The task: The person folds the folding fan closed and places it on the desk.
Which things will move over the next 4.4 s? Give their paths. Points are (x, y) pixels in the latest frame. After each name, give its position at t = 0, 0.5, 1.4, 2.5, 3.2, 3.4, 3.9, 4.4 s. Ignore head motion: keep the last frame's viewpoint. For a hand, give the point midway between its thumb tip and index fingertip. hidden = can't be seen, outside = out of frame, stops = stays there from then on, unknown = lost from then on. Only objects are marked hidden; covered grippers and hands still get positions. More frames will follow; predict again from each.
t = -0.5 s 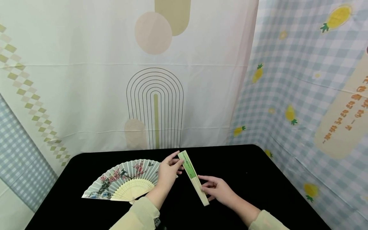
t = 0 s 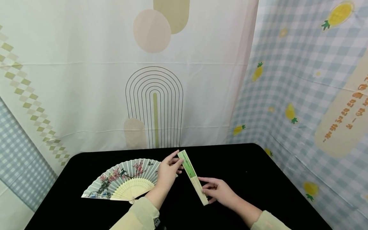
green bamboo folding fan: (194, 178) (194, 178) (200, 179) (203, 180) stops
left hand: (182, 154) (185, 156) (191, 159) (193, 165) stops
right hand: (201, 183) (201, 183) (206, 184) (208, 184) (208, 184) (208, 184) stops

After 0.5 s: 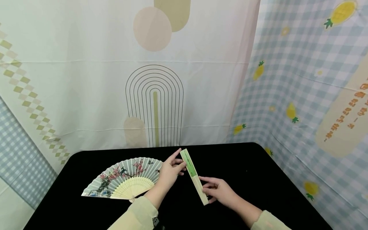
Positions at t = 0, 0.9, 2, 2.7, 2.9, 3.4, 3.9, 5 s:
green bamboo folding fan: (194, 177) (201, 178) (205, 178) stops
left hand: (185, 155) (191, 158) (194, 164) (194, 165) (194, 165) (195, 165) (195, 165) (193, 162)
right hand: (202, 183) (206, 183) (209, 183) (209, 183) (209, 183) (208, 185) (208, 186) (212, 179)

